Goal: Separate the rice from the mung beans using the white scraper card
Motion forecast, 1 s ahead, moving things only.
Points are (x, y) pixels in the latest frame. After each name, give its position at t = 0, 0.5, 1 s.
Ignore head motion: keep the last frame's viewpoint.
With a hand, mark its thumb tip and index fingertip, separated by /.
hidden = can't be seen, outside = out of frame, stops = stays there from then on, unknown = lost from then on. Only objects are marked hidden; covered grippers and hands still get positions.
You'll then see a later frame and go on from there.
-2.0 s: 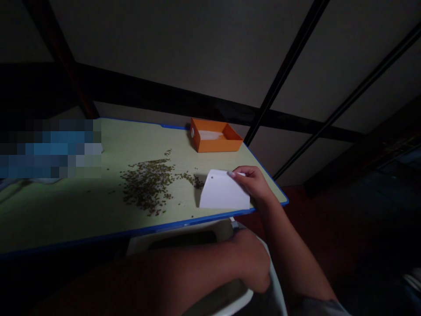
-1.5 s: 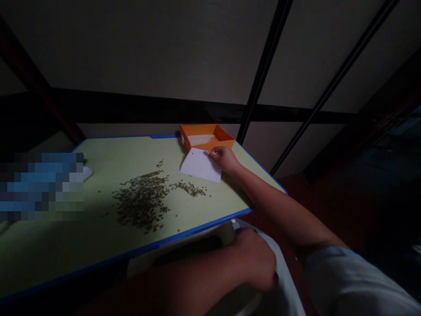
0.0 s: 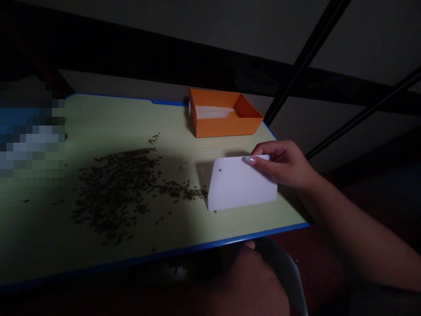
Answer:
white scraper card: (241, 183) (267, 190) (262, 227)
left hand: outside/(250, 289) outside/(256, 287) outside/(271, 290)
right hand: (241, 164)/(254, 172) (272, 167)/(281, 177) (274, 199)/(282, 214)

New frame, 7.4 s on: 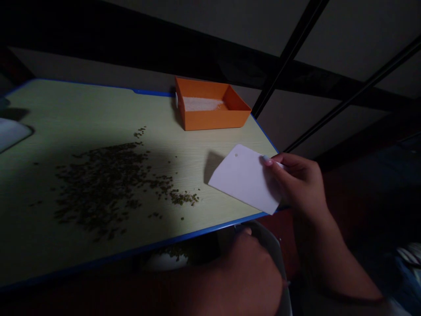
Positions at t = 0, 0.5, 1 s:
white scraper card: (245, 178) (250, 176) (255, 172)
right hand: (258, 161)/(264, 174) (263, 161)/(269, 172) (269, 156)/(272, 167)

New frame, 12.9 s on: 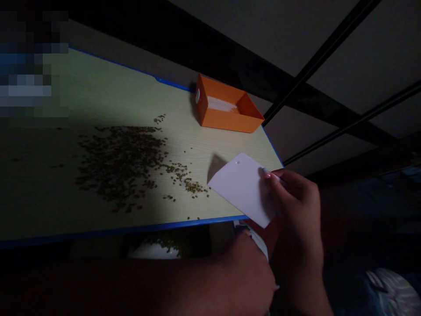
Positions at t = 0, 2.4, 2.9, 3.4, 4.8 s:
white scraper card: (244, 189) (236, 195) (222, 195) (251, 190) (251, 192)
right hand: (263, 175)/(265, 186) (254, 182)/(256, 188) (239, 178)/(242, 189) (271, 180)/(274, 188) (270, 180)/(269, 193)

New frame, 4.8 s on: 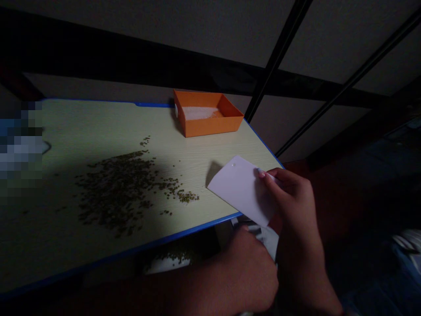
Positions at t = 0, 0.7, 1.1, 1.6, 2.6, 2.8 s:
white scraper card: (243, 190) (234, 195) (236, 199) (235, 193) (226, 202) (225, 202)
left hand: (270, 285)/(262, 275) (280, 281)/(260, 273) (282, 285)/(262, 275) (281, 285)/(264, 277) (277, 292)/(265, 281) (278, 294)/(266, 284)
right hand: (257, 174)/(259, 186) (246, 177)/(250, 189) (249, 180)/(254, 191) (247, 177)/(251, 187) (239, 183)/(244, 194) (237, 183)/(241, 193)

